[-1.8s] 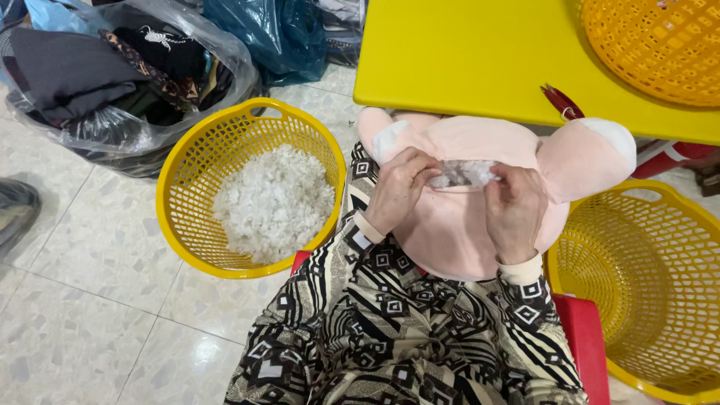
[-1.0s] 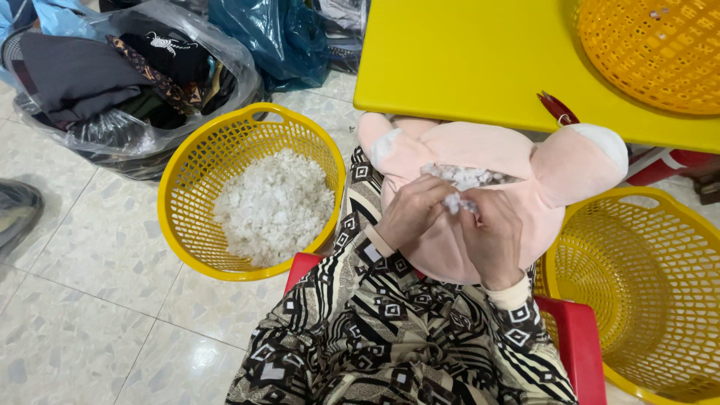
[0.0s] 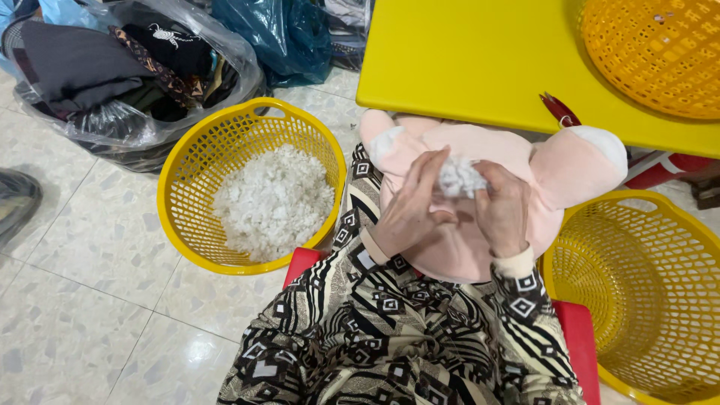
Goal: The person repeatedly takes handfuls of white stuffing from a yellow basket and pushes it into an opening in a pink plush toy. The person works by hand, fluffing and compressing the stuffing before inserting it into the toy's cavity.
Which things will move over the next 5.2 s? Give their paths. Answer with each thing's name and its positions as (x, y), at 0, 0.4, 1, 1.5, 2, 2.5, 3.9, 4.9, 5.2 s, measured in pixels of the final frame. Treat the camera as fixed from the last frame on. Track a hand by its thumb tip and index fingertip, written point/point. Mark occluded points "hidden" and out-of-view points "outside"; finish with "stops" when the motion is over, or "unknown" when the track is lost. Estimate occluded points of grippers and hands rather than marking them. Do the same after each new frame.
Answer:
clump of white stuffing: (459, 178) (457, 195) (439, 186) (420, 168) (317, 123) (245, 159) (263, 182) (287, 209) (282, 211)
left hand: (456, 221)/(445, 148) (445, 193)/(449, 181) (426, 180)/(437, 171) (401, 171)/(410, 154) (311, 133)/(304, 132) (246, 172)/(226, 148) (230, 195)/(248, 170) (227, 188)/(211, 178) (234, 188)/(235, 186)
right hand: (483, 186)/(475, 168) (463, 213)/(485, 180) (428, 185)/(456, 137) (436, 190)/(466, 146) (457, 198)/(472, 147) (329, 216)/(343, 151) (258, 200)/(257, 175) (279, 200)/(276, 193) (286, 202)/(282, 201)

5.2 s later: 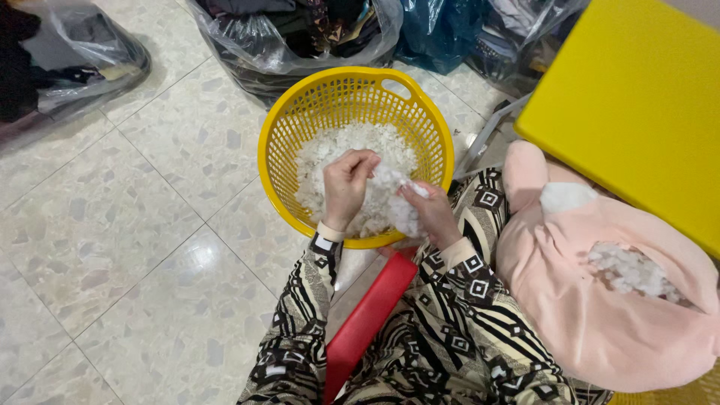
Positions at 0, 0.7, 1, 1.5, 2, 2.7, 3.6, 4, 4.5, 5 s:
clump of white stuffing: (403, 198) (402, 212) (406, 205) (406, 210) (412, 204) (423, 194) (420, 198) (394, 189) (414, 190) (380, 175)
left hand: (375, 158)/(376, 156) (386, 179)/(388, 152) (380, 170)/(385, 168) (374, 168)/(368, 146) (369, 162)/(367, 157) (358, 151)/(357, 144) (349, 151)/(348, 148) (384, 171)/(385, 163) (338, 135)/(332, 121) (384, 178)/(385, 158)
right hand: (404, 188)/(398, 185) (393, 201)/(388, 198) (401, 199)/(396, 195) (400, 203)/(399, 189) (406, 196)/(408, 190) (413, 191)/(417, 184) (410, 195)/(409, 187) (388, 203)/(386, 176) (405, 190)/(405, 180) (412, 177)/(401, 168)

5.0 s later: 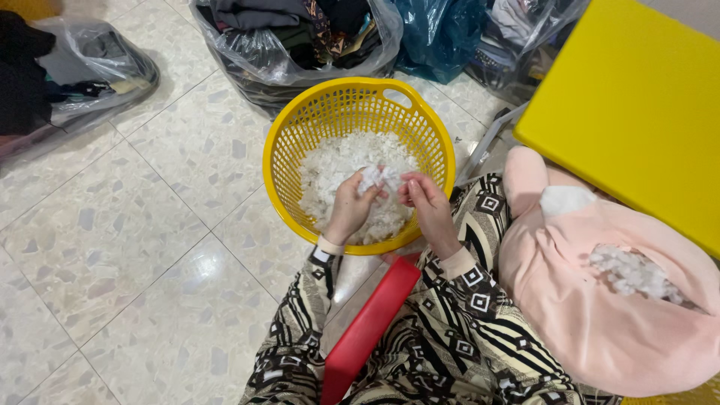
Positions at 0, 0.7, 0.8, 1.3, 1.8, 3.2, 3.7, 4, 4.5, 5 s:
pink plush toy: (615, 290) (615, 290) (615, 290) (615, 290) (615, 290) (615, 290) (615, 290) (642, 290) (644, 300) (668, 309)
clump of white stuffing: (380, 180) (371, 194) (375, 198) (365, 190) (374, 186) (321, 165) hidden hidden hidden hidden
large clump of white stuffing: hidden hidden hidden hidden hidden hidden (629, 257) (629, 257) (640, 266) (667, 280)
left hand: (384, 183)/(385, 163) (379, 212)/(369, 178) (386, 215)/(372, 168) (374, 208)/(366, 169) (374, 196)/(382, 170) (337, 157)/(313, 129) (429, 195)/(426, 151) (569, 265)/(596, 228) (611, 254)/(642, 249) (659, 275)/(682, 267)
right hand: (411, 182)/(401, 173) (414, 138)/(427, 113) (392, 163)/(407, 123) (425, 143)/(422, 127) (401, 159)/(403, 156) (419, 151)/(418, 127) (469, 251)/(474, 224) (657, 290)/(671, 275) (631, 286)/(686, 255) (631, 290)/(685, 256)

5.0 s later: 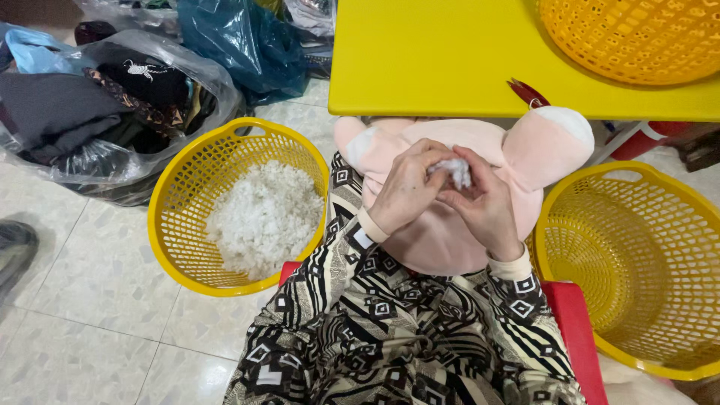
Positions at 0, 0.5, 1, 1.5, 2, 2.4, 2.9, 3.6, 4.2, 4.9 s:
pink plush toy: (452, 195) (453, 194) (449, 192) (450, 192) (450, 192) (446, 197) (429, 205) (411, 204) stops
large clump of white stuffing: (452, 172) (434, 169) (438, 165) (443, 151) (419, 152) (431, 138) (241, 124) (192, 213) (214, 228) (199, 227)
left hand: (443, 172)/(453, 157) (409, 187)/(424, 139) (413, 174)/(428, 161) (444, 178)/(449, 162) (423, 187)/(424, 165) (426, 170)/(436, 152) (189, 159)/(180, 155) (180, 232)/(174, 227) (221, 224)/(211, 212) (202, 228)/(189, 217)
right hand: (438, 194)/(452, 148) (437, 186)/(447, 151) (474, 176)/(465, 171) (459, 191)/(491, 142) (430, 204)/(488, 118) (417, 165)/(427, 128) (390, 141)/(389, 137) (196, 201)/(193, 174) (212, 215)/(212, 206) (215, 205)/(209, 201)

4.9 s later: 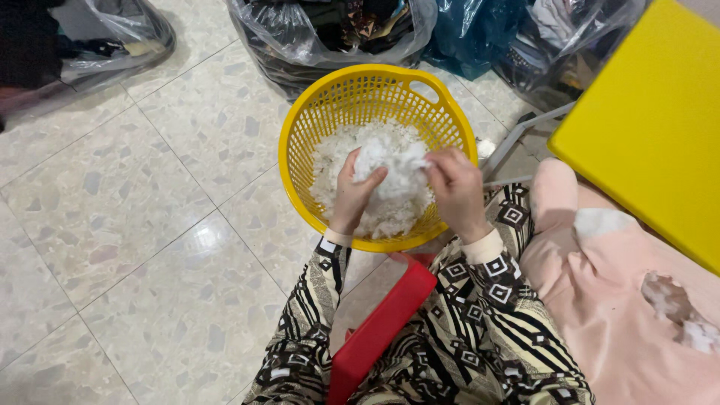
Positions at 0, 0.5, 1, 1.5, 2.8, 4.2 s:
large clump of white stuffing: (389, 171) (379, 173) (386, 166) (410, 167) (432, 188) (423, 196)
left hand: (385, 171)/(375, 149) (374, 164)/(366, 151) (385, 176)/(377, 151) (376, 178)/(401, 152) (327, 142)/(327, 143) (412, 179)/(410, 171)
right hand: (429, 167)/(427, 159) (441, 157)/(459, 126) (465, 152)/(464, 147) (395, 191)/(429, 132) (423, 189)/(423, 179) (411, 196)/(410, 193)

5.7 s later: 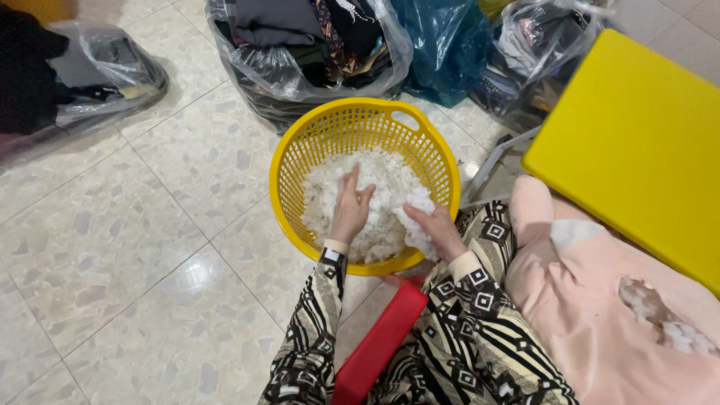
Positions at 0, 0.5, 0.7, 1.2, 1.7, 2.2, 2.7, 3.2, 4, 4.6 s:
large clump of white stuffing: (419, 219) (411, 216) (407, 215) (426, 221) (404, 193) (386, 219) (390, 209) (372, 207) (362, 205) (358, 203)
left hand: (375, 186)/(360, 164) (379, 188)/(380, 182) (358, 183)/(357, 178) (334, 173)/(327, 168) (414, 214)/(390, 173) (393, 215)/(394, 207) (396, 218)/(399, 212) (377, 205)/(378, 187) (363, 211)/(353, 179) (368, 202)/(365, 192)
right hand: (409, 208)/(407, 201) (402, 210)/(400, 206) (404, 212)/(404, 206) (418, 216)/(421, 209) (415, 199)/(400, 182) (427, 181)/(424, 178) (400, 183)/(400, 181) (396, 194)/(411, 154) (403, 182)/(405, 149) (442, 153)/(443, 149)

